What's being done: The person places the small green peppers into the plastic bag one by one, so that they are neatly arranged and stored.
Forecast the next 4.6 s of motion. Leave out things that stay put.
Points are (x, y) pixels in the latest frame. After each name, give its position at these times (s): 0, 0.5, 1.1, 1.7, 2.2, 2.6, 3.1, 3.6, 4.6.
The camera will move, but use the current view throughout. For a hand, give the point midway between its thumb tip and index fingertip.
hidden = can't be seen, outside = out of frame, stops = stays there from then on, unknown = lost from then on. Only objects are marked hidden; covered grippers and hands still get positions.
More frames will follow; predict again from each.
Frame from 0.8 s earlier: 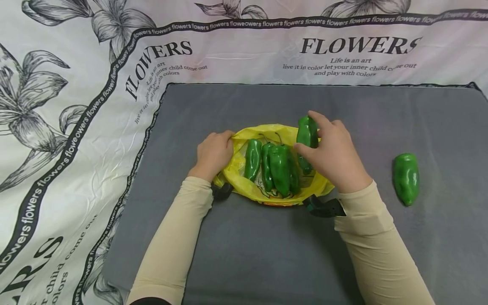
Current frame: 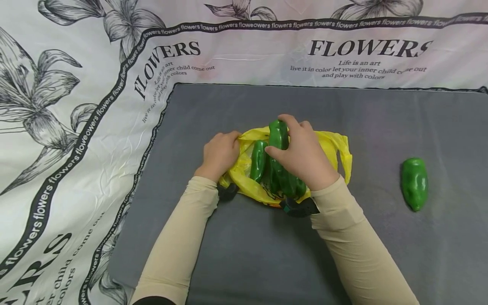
small green pepper: (278, 148) (260, 152) (259, 156) (259, 160) (259, 160) (259, 163) stops
right hand: (276, 133) (259, 138) (258, 142) (259, 147) (259, 148) (260, 147) (262, 147) (267, 144) (291, 145)

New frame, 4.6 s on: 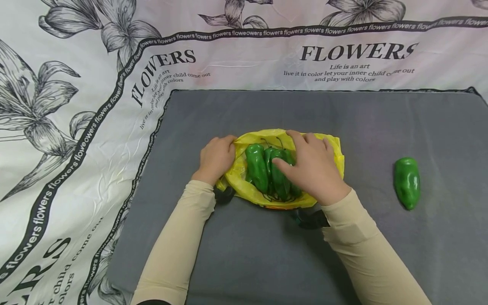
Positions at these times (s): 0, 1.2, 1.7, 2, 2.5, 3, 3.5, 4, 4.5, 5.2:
right hand: (284, 147) (320, 151) (331, 151) (338, 153) (349, 158) (365, 159) (379, 160) (395, 159) (403, 159) (403, 163)

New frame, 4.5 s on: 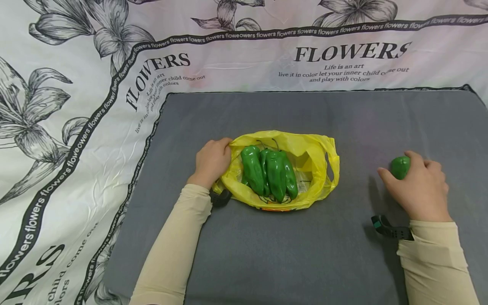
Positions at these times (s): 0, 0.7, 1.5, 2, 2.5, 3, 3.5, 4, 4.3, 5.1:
small green pepper: (403, 179) (402, 178) (401, 179) (401, 180) (400, 179) (398, 176) (389, 170) (379, 164) (371, 163) (353, 155)
right hand: (397, 159) (397, 163) (404, 165) (403, 165) (400, 164) (397, 161) (389, 153) (379, 148) (372, 146) (354, 139)

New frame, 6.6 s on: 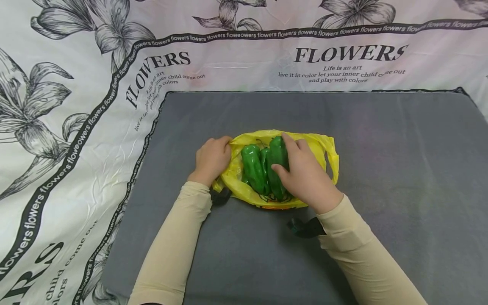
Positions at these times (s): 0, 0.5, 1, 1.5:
small green pepper: (279, 165) (263, 173) stops
right hand: (283, 149) (262, 161) (261, 166) (262, 167)

